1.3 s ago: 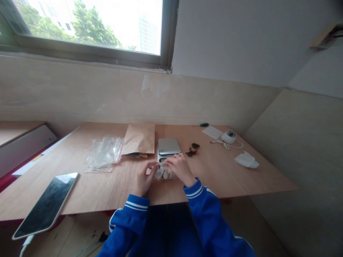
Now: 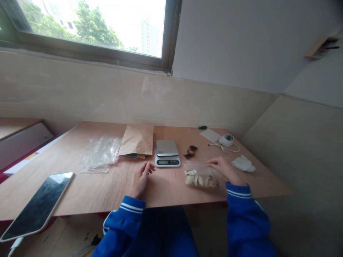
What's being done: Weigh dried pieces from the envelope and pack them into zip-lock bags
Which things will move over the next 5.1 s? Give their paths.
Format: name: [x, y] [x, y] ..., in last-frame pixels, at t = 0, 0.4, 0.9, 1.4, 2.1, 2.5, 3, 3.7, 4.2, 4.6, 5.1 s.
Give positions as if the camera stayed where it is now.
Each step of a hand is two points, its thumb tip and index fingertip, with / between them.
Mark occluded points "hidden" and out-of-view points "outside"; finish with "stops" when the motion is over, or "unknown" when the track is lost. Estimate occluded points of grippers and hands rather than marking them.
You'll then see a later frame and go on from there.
zip-lock bag of pale dried pieces: [202, 178] [198, 159] stops
bunch of dark brown dried pieces: [191, 151] [191, 151] [188, 151] [188, 146] [166, 143] [166, 145] [168, 148] stops
left hand: [150, 163]/[153, 169] [148, 162]/[152, 167] [149, 162]/[153, 167] [149, 162]/[153, 167] [148, 162]/[153, 167] [149, 161]/[153, 166] [149, 162]/[153, 167] [141, 164]/[142, 157] [145, 165]/[144, 156] [143, 164]/[144, 155] [142, 163]/[140, 155]
right hand: [205, 163]/[204, 164] [191, 164]/[195, 153] [186, 155]/[190, 144] [185, 148]/[186, 144] [165, 146]/[162, 141] [169, 144]/[167, 142] [174, 147]/[170, 144] [180, 149]/[177, 146] [177, 150]/[173, 145] [182, 150]/[178, 147] [175, 153]/[170, 149]

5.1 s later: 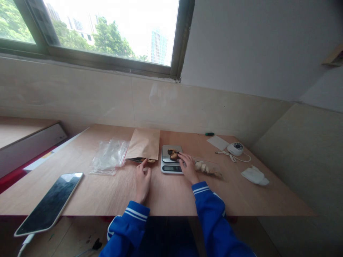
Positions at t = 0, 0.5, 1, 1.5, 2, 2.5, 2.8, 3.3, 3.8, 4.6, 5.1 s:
tan dried piece: [150, 161] [145, 165] [156, 167] [154, 169] [166, 158] [168, 156] stops
clear zip-lock bag: hidden hidden hidden hidden hidden hidden hidden hidden [120, 152] [118, 152] [120, 143]
left hand: [149, 168]/[146, 160] [148, 165]/[144, 163] [154, 169]/[150, 167] [151, 168]/[147, 169] [151, 166]/[150, 166] [150, 166]/[149, 166] [145, 166]/[145, 165] [144, 164]/[145, 156] [146, 158]/[146, 160] [126, 158]/[121, 157] [121, 156]/[120, 151]
right hand: [181, 159]/[177, 155] [188, 158]/[184, 154] [159, 172]/[160, 159] [151, 176]/[154, 165] [166, 158]/[164, 157] [166, 159]/[165, 157] [173, 157]/[170, 154] [191, 160]/[187, 159] [191, 159]/[187, 159] [201, 163]/[200, 161] [200, 161]/[201, 158]

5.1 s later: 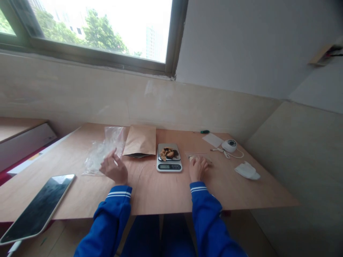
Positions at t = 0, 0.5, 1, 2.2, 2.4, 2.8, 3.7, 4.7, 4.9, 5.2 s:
bunch of dark brown dried pieces: [171, 153] [171, 153] [171, 153] [169, 152] [167, 152] [166, 150] [169, 152] [147, 161] stops
clear zip-lock bag: [114, 142] [148, 146] [147, 156] [151, 164] [151, 164] [149, 166] stops
left hand: [115, 156]/[114, 150] [150, 171]/[154, 159] [148, 164]/[150, 164] [145, 162]/[145, 162] [146, 163]/[146, 163] [144, 163]/[145, 162] [144, 161]/[144, 161] [141, 164]/[142, 162] stops
right hand: [195, 159]/[196, 156] [155, 159]/[151, 157] [154, 163]/[149, 165] [173, 153]/[174, 152] [164, 153]/[166, 150] [164, 151]/[165, 144] [168, 154]/[167, 148] [148, 156]/[148, 157] [150, 154]/[149, 157] [148, 154]/[147, 154]

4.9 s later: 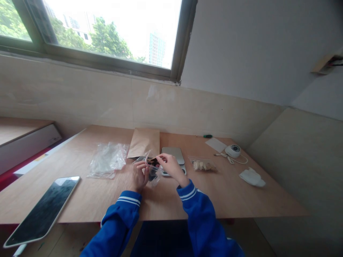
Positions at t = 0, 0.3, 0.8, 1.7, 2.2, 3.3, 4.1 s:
bunch of dark brown dried pieces: [153, 165] [153, 167] [152, 172] [158, 171] [165, 176] [169, 175] [168, 173]
clear zip-lock bag: [152, 171] [153, 172] [152, 169] [157, 169] [163, 174] [170, 175] [169, 173]
left hand: [146, 168]/[147, 166] [148, 169]/[148, 167] [146, 168]/[146, 166] [144, 160]/[141, 154] [151, 164]/[150, 164] [158, 166]/[155, 168] [153, 165]/[153, 166]
right hand: [156, 157]/[154, 161] [153, 158]/[153, 157] [159, 154]/[155, 151] [167, 161]/[164, 160] [173, 163]/[175, 169] [183, 168]/[183, 169] [186, 169]/[182, 169]

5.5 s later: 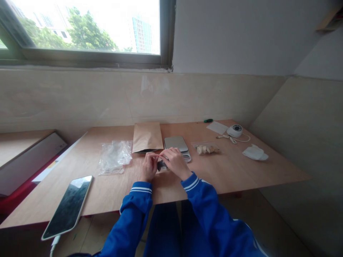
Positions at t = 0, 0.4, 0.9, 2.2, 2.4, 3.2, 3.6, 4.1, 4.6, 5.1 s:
bunch of dark brown dried pieces: [162, 165] [161, 164] [164, 166] [165, 166] [165, 165] [164, 164] [166, 165] [165, 166] [167, 166] [169, 168]
clear zip-lock bag: [162, 163] [161, 163] [164, 164] [165, 164] [165, 163] [164, 162] [166, 163] [165, 164] [167, 164] [170, 165]
right hand: [160, 156]/[160, 158] [161, 155]/[160, 159] [161, 157]/[162, 158] [165, 157]/[166, 159] [165, 157]/[166, 158] [164, 156]/[165, 156] [168, 157]/[169, 159] [165, 159]/[165, 159] [170, 158]/[170, 160] [177, 159]/[175, 161]

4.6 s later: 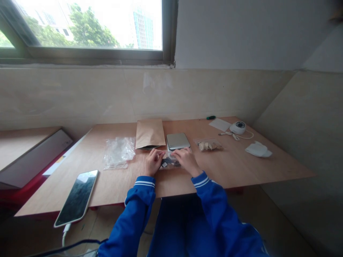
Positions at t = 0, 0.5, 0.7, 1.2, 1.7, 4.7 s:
bunch of dark brown dried pieces: [169, 161] [172, 163] [175, 168] [205, 163] [205, 156] [205, 152]
clear zip-lock bag: [169, 159] [172, 160] [175, 164] [206, 160] [208, 154] [206, 151]
left hand: [164, 154]/[164, 155] [159, 153]/[161, 159] [163, 156]/[163, 162] [162, 156]/[162, 164] [144, 159]/[146, 156] [87, 190]/[75, 186]
right hand: [172, 154]/[173, 156] [179, 155]/[178, 157] [186, 157]/[184, 161] [213, 150]/[212, 153] [209, 150]/[209, 146] [162, 151]/[157, 152]

